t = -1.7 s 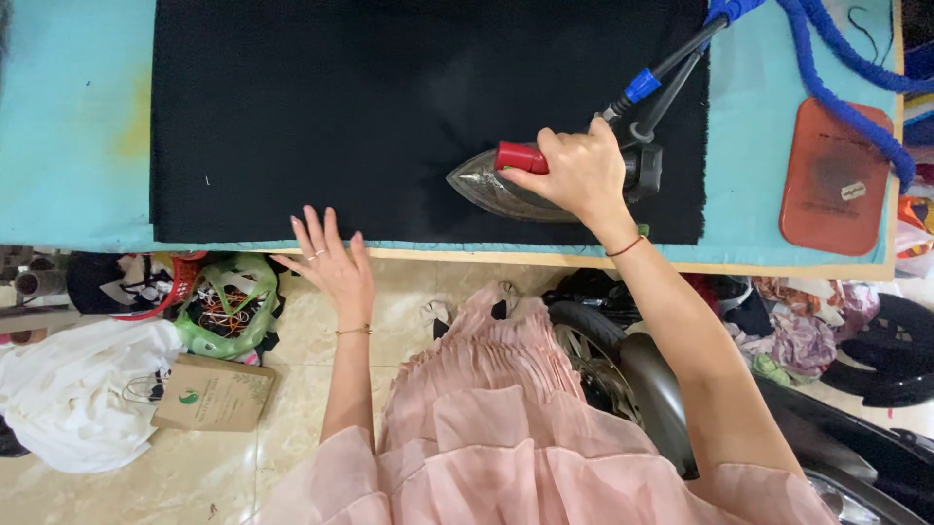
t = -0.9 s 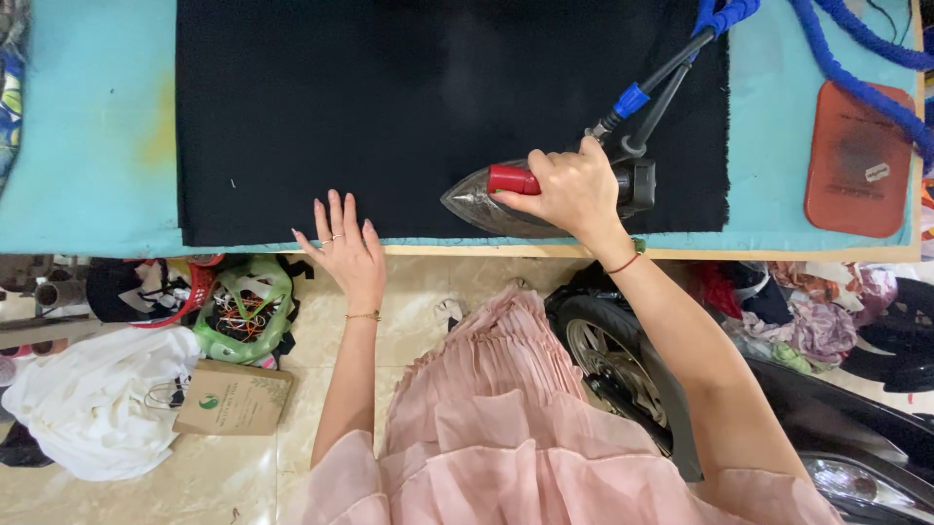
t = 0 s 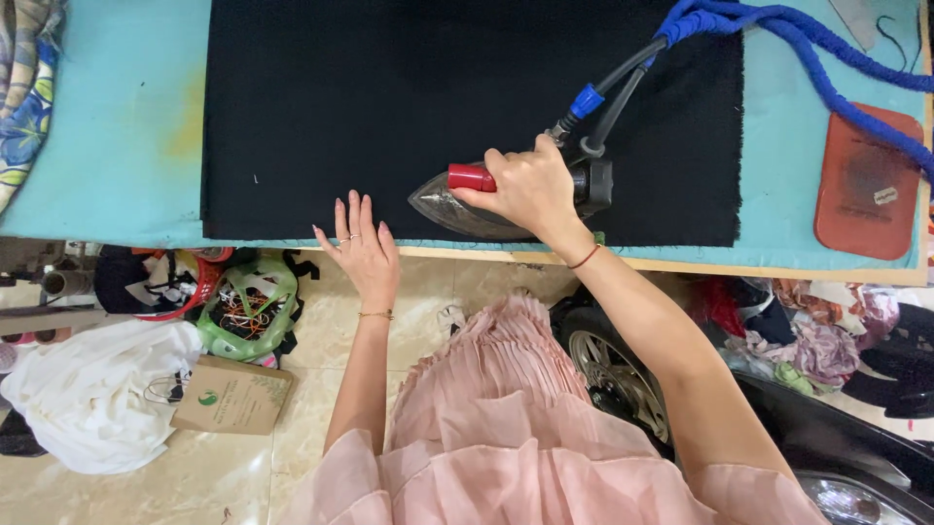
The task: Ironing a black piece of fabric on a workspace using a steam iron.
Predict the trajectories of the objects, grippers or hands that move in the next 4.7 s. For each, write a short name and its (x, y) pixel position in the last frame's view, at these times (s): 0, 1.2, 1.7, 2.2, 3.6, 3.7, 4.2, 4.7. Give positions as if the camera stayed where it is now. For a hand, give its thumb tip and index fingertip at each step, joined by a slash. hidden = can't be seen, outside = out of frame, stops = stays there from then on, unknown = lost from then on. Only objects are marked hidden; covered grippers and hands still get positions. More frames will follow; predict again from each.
steam iron with red handle: (511, 194) (592, 210) (519, 181) (492, 163) (520, 146) (540, 157) (622, 216) (577, 172)
right hand: (454, 193)/(507, 185) (543, 206)/(594, 202) (463, 174)/(515, 168) (432, 158)/(488, 148) (464, 138)/(511, 122) (490, 155)/(532, 134) (577, 216)/(626, 209) (528, 162)/(577, 158)

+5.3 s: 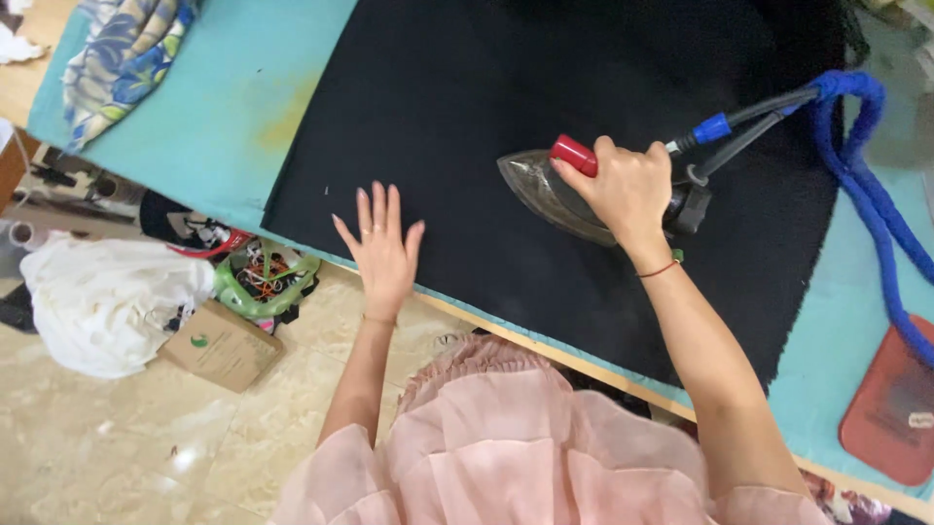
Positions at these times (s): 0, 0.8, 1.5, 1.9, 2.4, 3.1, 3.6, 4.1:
steam iron with red handle: (601, 191) (585, 210) (576, 201) (580, 178) (620, 88) (609, 123) (607, 222) (667, 213)
left hand: (417, 223)/(388, 190) (461, 194)/(454, 160) (463, 6)/outside (529, 80)/(535, 61) (509, 17)/outside (485, 250)/(500, 206) (477, 293)/(508, 262) (562, 330)/(588, 293)
right hand: (553, 162)/(604, 172) (538, 193)/(584, 198) (537, 182)/(581, 194) (542, 156)/(586, 173) (590, 40)/(631, 71) (576, 83)/(619, 110) (572, 196)/(614, 220) (638, 172)/(679, 199)

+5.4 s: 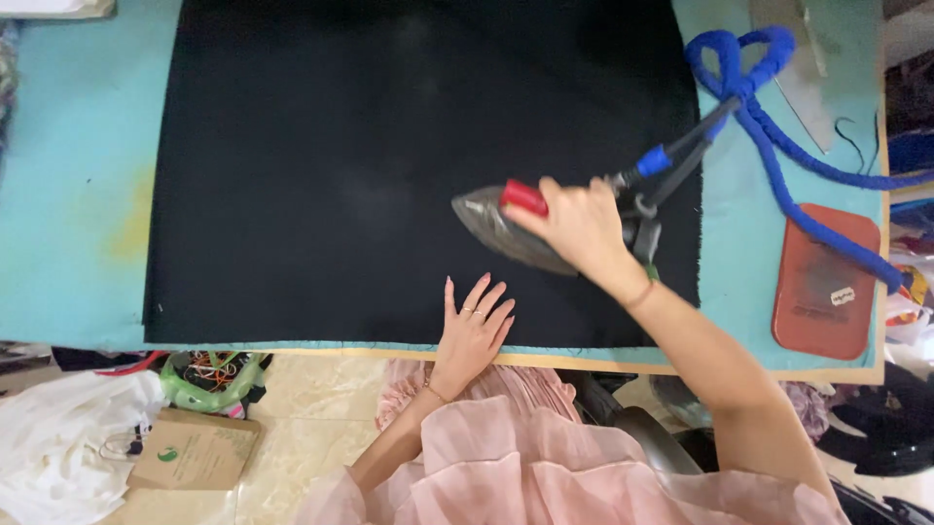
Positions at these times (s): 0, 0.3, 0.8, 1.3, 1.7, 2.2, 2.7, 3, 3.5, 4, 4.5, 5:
steam iron with red handle: (555, 226) (593, 263) (610, 168) (603, 156) (602, 153) (602, 147) (606, 130) (604, 125) (638, 191) (689, 261) (696, 184) (694, 175)
left hand: (510, 321)/(510, 303) (507, 325)/(508, 311) (538, 405)/(551, 364) unknown
right hand: (507, 212)/(547, 205) (545, 253)/(591, 248) (567, 129)/(611, 138) (559, 109)/(603, 118) (558, 109)/(602, 119) (559, 101)/(603, 110) (561, 79)/(606, 84) (559, 76)/(603, 82) (597, 168)/(639, 165) (648, 249)/(700, 254) (659, 156)/(706, 159) (660, 142)/(709, 146)

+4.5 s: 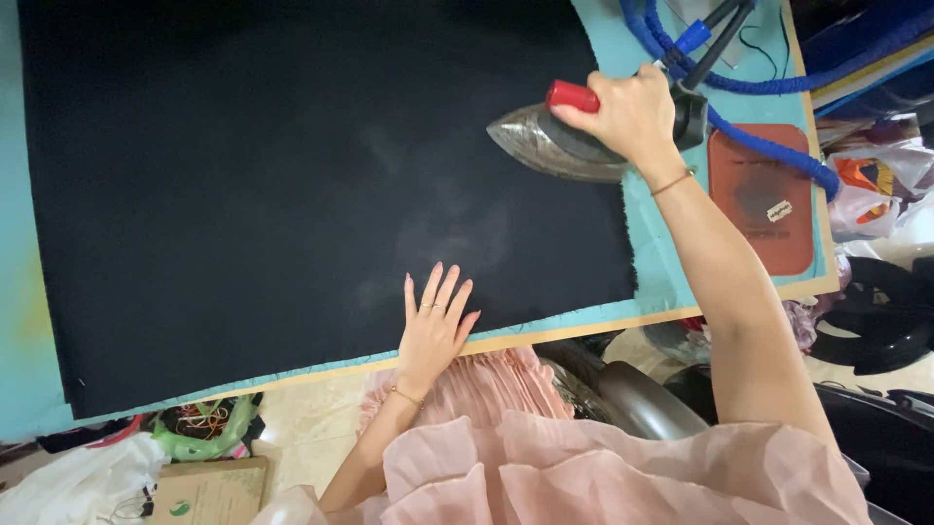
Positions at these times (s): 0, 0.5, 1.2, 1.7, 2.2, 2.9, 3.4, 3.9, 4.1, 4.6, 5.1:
steam iron with red handle: (598, 134) (596, 125) (584, 104) (574, 131) (543, 194) (503, 174) (500, 174) (459, 167) (432, 157) (394, 157) (395, 157)
left hand: (478, 314)/(468, 282) (480, 314)/(469, 283) (479, 313)/(470, 284) (478, 312)/(471, 288) (476, 314)/(471, 290) (472, 311)/(464, 287) (463, 308)/(441, 271) (390, 322)/(350, 296) (389, 321)/(353, 298) (382, 323)/(352, 300) (379, 326)/(353, 304)
right hand: (555, 116)/(602, 107) (553, 101)/(603, 93) (543, 73)/(588, 63) (530, 106)/(578, 98) (495, 186)/(545, 175) (448, 159)/(498, 149) (445, 158)/(495, 149) (399, 157)/(448, 143) (367, 146)/(420, 130) (322, 148)/(376, 127) (321, 148)/(377, 126)

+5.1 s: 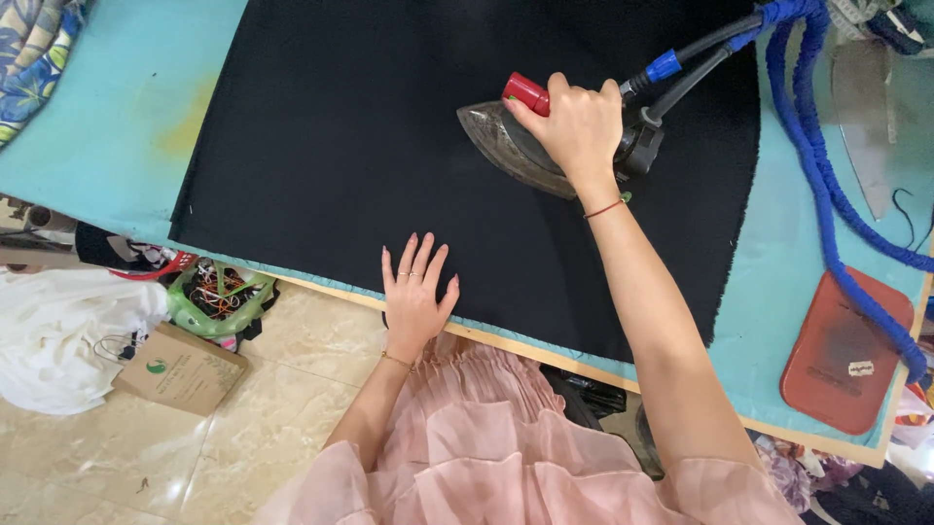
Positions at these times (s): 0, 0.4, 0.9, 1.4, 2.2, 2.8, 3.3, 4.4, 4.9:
steam iron with red handle: (559, 141) (544, 156) (515, 249) (496, 253) (480, 243) (429, 229) (381, 186) (381, 157) (364, 177)
left hand: (454, 277)/(443, 247) (451, 280)/(448, 259) (440, 315)/(440, 304) (286, 243)/(262, 208) (242, 250)/(227, 225) (246, 229)/(227, 201) (201, 197)/(188, 174) (196, 201)/(189, 175) (194, 202)/(190, 177)
right hand: (504, 101)/(559, 108) (493, 121)/(545, 129) (465, 236)/(512, 235) (449, 238)/(498, 241) (443, 221)/(487, 227) (388, 202)/(434, 213) (329, 158)/(382, 169) (329, 125)/(381, 132) (312, 148)/(365, 156)

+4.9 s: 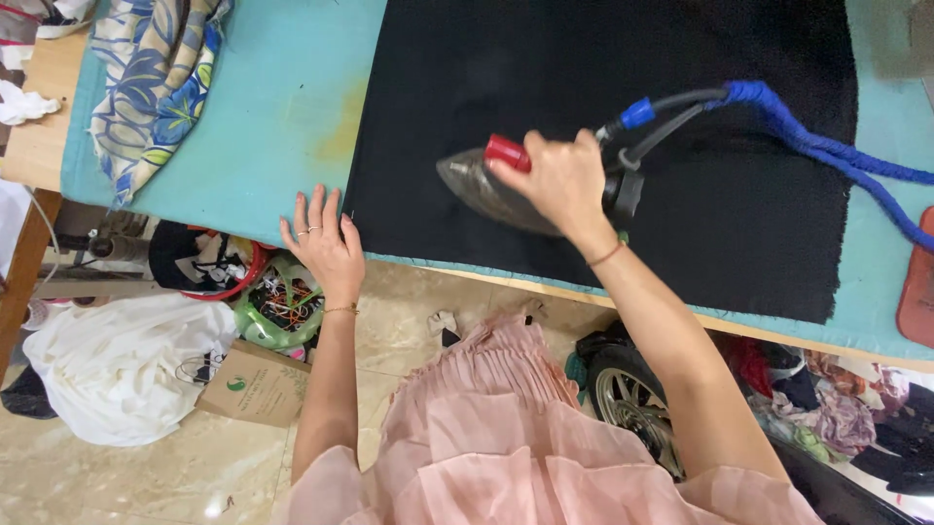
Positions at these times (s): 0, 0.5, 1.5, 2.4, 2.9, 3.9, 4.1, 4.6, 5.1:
steam iron with red handle: (539, 185) (526, 226) (456, 214) (451, 220) (449, 218) (459, 180) (459, 180) (463, 160) (469, 141)
left hand: (343, 217)/(337, 192) (342, 217)/(336, 193) (325, 221)/(327, 196) (325, 221)/(327, 194) (323, 220)/(328, 195) (362, 224)/(333, 200) (364, 225)/(333, 200) (372, 227)/(335, 199) (372, 228)/(332, 199)
right hand: (488, 160)/(537, 165) (475, 212)/(525, 211) (399, 209)/(450, 201) (389, 216)/(439, 209) (389, 214)/(443, 208) (399, 161)/(449, 163) (400, 159)/(449, 161) (402, 135)/(453, 140) (407, 111)/(457, 119)

